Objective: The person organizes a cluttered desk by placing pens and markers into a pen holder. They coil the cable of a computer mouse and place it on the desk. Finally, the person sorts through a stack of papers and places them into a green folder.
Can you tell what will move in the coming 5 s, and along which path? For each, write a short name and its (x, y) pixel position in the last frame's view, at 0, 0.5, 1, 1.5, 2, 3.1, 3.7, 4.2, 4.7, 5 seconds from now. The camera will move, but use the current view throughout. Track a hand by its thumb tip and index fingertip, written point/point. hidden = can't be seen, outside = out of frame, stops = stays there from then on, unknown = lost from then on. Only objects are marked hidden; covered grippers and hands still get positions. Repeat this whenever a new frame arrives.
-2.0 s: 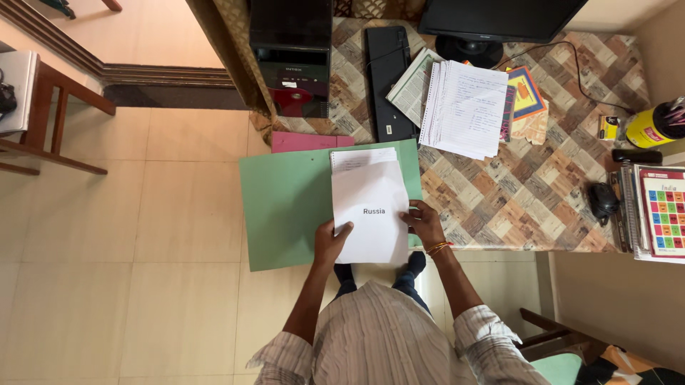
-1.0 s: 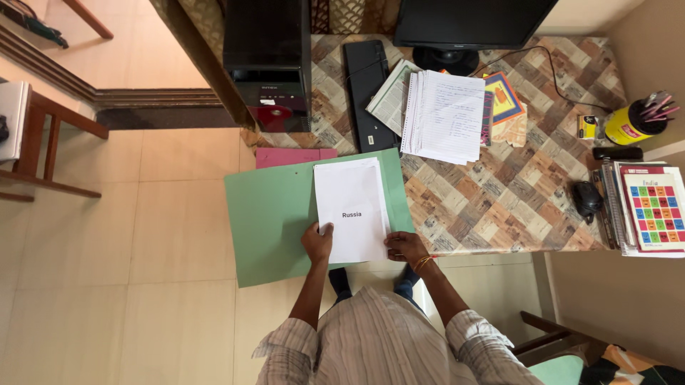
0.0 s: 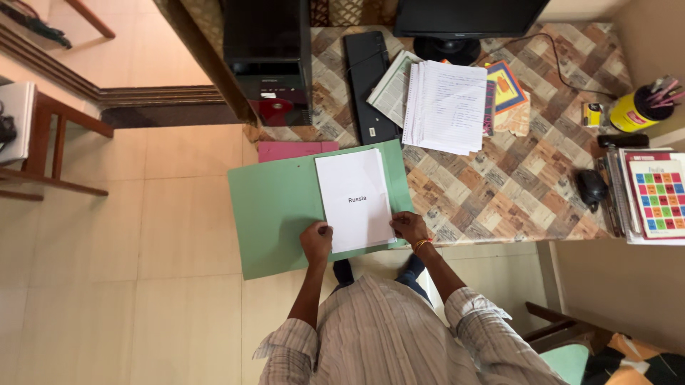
white sheet printed "Russia": (355, 201) (348, 183) (348, 183) (348, 183) (348, 183) (348, 183) hidden hidden hidden hidden
handwritten spiral-edged notebook page: (452, 106) (452, 106) (452, 106) (446, 92) (472, 91) (362, 195) (336, 194) stops
left hand: (331, 227)/(327, 224) (330, 202)/(324, 199) (417, 158)/(414, 130) (427, 160)/(422, 135) (431, 159)/(422, 143) (331, 185)/(330, 177) (311, 208)/(300, 191) (314, 215)/(307, 197) stops
right hand: (391, 220)/(391, 218) (422, 197)/(424, 193) (463, 137)/(476, 125) (465, 127)/(471, 126) (495, 128)/(495, 125) (404, 221)/(401, 214) (373, 222)/(373, 215) stops

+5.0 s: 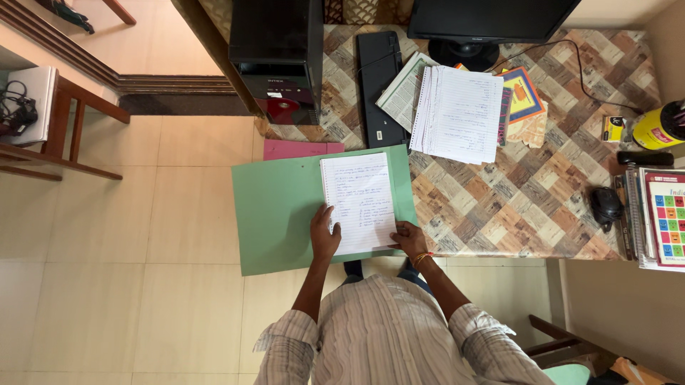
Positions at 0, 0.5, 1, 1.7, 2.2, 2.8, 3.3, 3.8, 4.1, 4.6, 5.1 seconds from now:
handwritten spiral-edged notebook page: (464, 113) (464, 113) (464, 113) (464, 113) (463, 109) (464, 149) (469, 177) (462, 205) (415, 211) (368, 203) (369, 202)
left hand: (336, 224)/(331, 207) (335, 221)/(330, 206) (376, 182)/(374, 165) (436, 162)/(434, 134) (439, 161)/(436, 136) (432, 193)/(435, 166) (424, 205)/(422, 175) (429, 205)/(430, 194) (386, 209)/(389, 208) (344, 196)/(340, 194) (338, 208)/(337, 195)
right hand: (391, 233)/(391, 225) (393, 232)/(394, 224) (450, 192)/(453, 188) (480, 145)/(489, 139) (485, 146)/(488, 143) (490, 163)/(492, 161) (498, 168)/(501, 168) (512, 162)/(495, 165) (458, 185)/(455, 173) (405, 224)/(402, 223) (399, 225)/(397, 219)

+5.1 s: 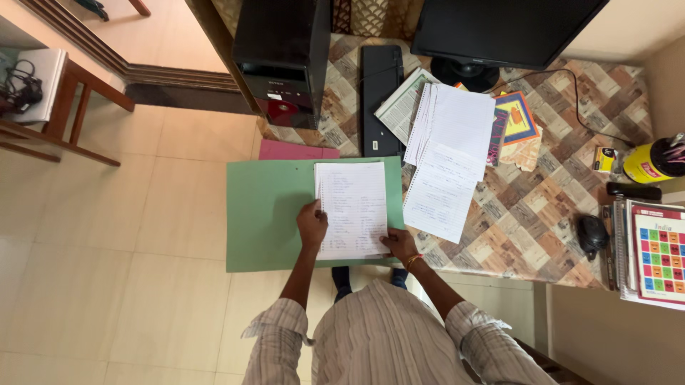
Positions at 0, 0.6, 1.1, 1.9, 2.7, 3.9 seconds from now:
handwritten spiral-edged notebook page: (443, 192) (443, 192) (443, 192) (442, 184) (433, 211) (345, 217)
left hand: (322, 213)/(322, 200) (321, 213)/(320, 200) (361, 191)/(361, 176) (421, 177)/(417, 163) (398, 238)/(416, 234) (317, 226)/(319, 206)
right hand: (381, 236)/(380, 231) (378, 235)/(378, 229) (426, 217)/(427, 213) (462, 200)/(465, 191) (466, 195)/(438, 200) (375, 244)/(376, 239)

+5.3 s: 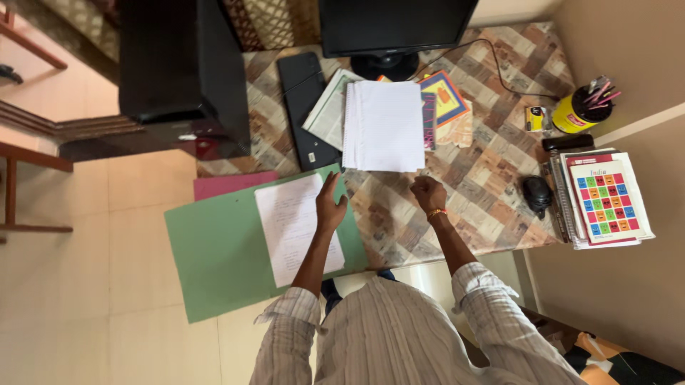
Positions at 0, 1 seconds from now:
left hand: (343, 195)/(337, 173) (367, 181)/(357, 161)
right hand: (411, 183)/(415, 176) (420, 154)/(424, 153)

